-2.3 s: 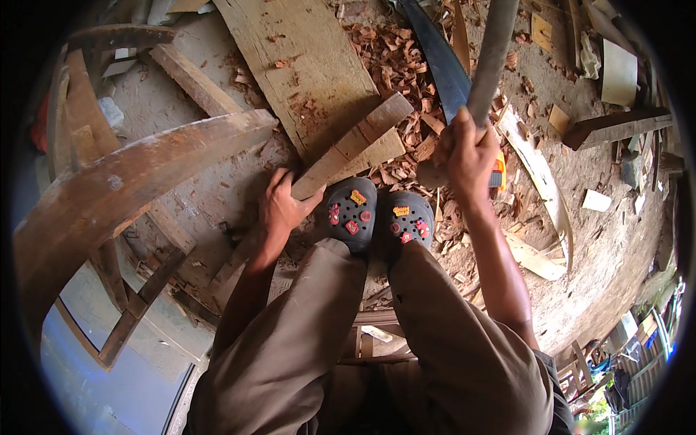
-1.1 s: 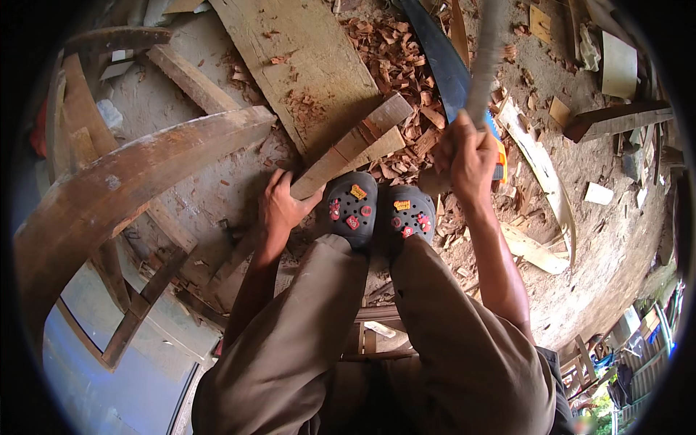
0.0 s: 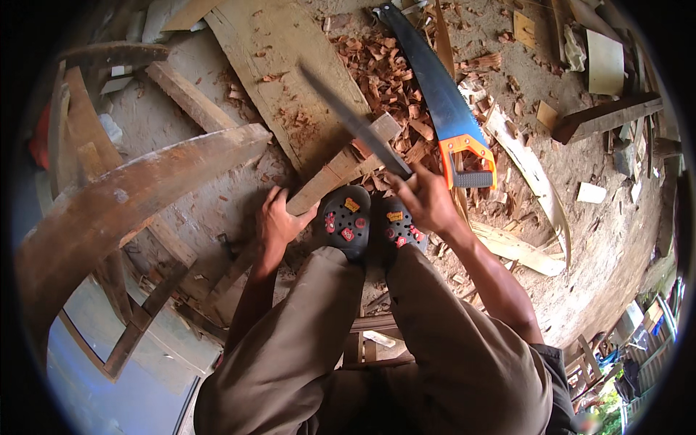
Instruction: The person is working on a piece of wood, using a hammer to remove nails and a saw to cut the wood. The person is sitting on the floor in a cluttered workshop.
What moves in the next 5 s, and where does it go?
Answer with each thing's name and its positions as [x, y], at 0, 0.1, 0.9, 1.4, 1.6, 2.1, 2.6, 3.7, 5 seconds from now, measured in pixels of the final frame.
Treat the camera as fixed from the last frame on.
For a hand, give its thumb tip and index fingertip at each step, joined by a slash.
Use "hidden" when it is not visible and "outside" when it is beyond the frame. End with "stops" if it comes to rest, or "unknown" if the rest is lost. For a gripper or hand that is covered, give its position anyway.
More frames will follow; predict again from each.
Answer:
long machete: [359, 126] [422, 92] [388, 78] [377, 79] [503, 37] [393, 100] [366, 93] [354, 124] [350, 137]
long curved wooden beam: [300, 203] [300, 203] [306, 173] [308, 171] [307, 173] [306, 173] [307, 176] [288, 193] [189, 311]
left hand: [314, 201]/[290, 198] [315, 202]/[291, 198] [327, 167]/[303, 155] [325, 167]/[305, 156] [326, 168]/[304, 158] [326, 170]/[304, 160] [326, 170]/[304, 159] [238, 241]/[264, 236] outside/[83, 391]
right hand: [399, 181]/[404, 167] [420, 160]/[417, 158] [406, 136]/[410, 136] [412, 132]/[418, 131] [452, 96]/[445, 109] [412, 117]/[418, 128] [395, 150]/[407, 154] [396, 177]/[411, 173] [360, 212]/[372, 221]

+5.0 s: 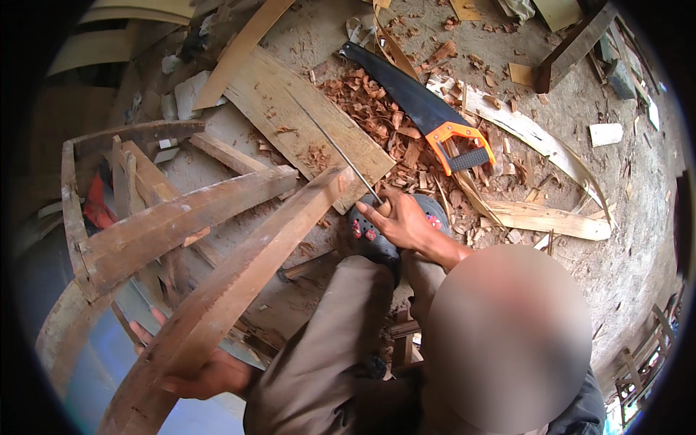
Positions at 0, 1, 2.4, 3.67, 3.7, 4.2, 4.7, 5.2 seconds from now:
long machete: [340, 153] [405, 73] [403, 76] [348, 141] [346, 141] [352, 134] [356, 132] [361, 131]
long curved wooden beam: [231, 285] [228, 239] [255, 252] [254, 259] [254, 257] [254, 254] [253, 252] [262, 254]
left hand: [157, 386]/[132, 336] [139, 406]/[99, 330] [162, 426]/[114, 346] [158, 418]/[120, 334] [160, 420]/[119, 335] [158, 415]/[122, 331] [154, 413]/[120, 326] [178, 420]/[135, 339]
right hand: [362, 208]/[380, 216] [362, 160]/[373, 168] [380, 177]/[390, 184] [378, 206]/[386, 206] [379, 204]/[387, 205] [381, 194]/[390, 197] [384, 195]/[393, 198] [389, 200]/[397, 201]

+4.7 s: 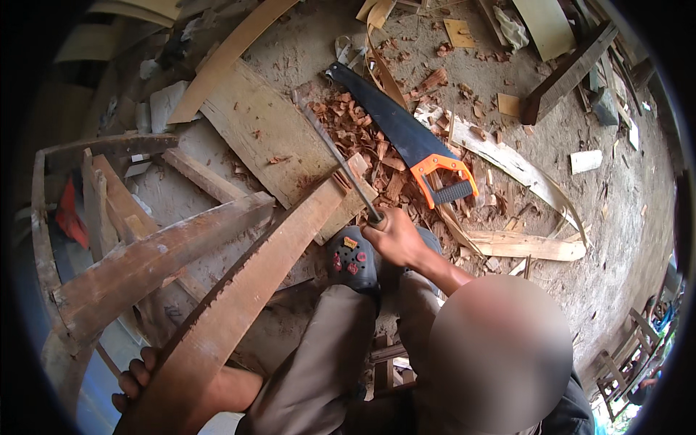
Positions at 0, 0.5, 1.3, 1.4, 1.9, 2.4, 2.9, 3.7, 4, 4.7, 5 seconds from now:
long machete: [341, 163] [345, 162] [352, 168] [353, 167] [360, 160] [355, 163] [331, 151] [408, 102] [335, 158] [416, 93] [335, 164]
long curved wooden beam: [237, 296] [247, 298] [250, 319] [252, 315] [248, 329] [245, 323] [235, 317] [247, 312] [246, 309] [252, 302] [246, 302]
left hand: outside/[107, 377] outside/[128, 397] outside/[143, 409] outside/[141, 410] [153, 419]/[164, 412] outside/[139, 399] outside/[139, 406] outside/[146, 408] outside/[136, 410] outside/[133, 405] outside/[132, 402]
right hand: [368, 231]/[377, 233] [373, 236]/[381, 235] [376, 232]/[376, 228] [376, 238]/[376, 233] [379, 234]/[382, 236] [377, 236]/[382, 234] [357, 225]/[368, 229] [379, 232]/[388, 239] [360, 226]/[366, 230] [376, 227]/[385, 231] [363, 231]/[364, 225]

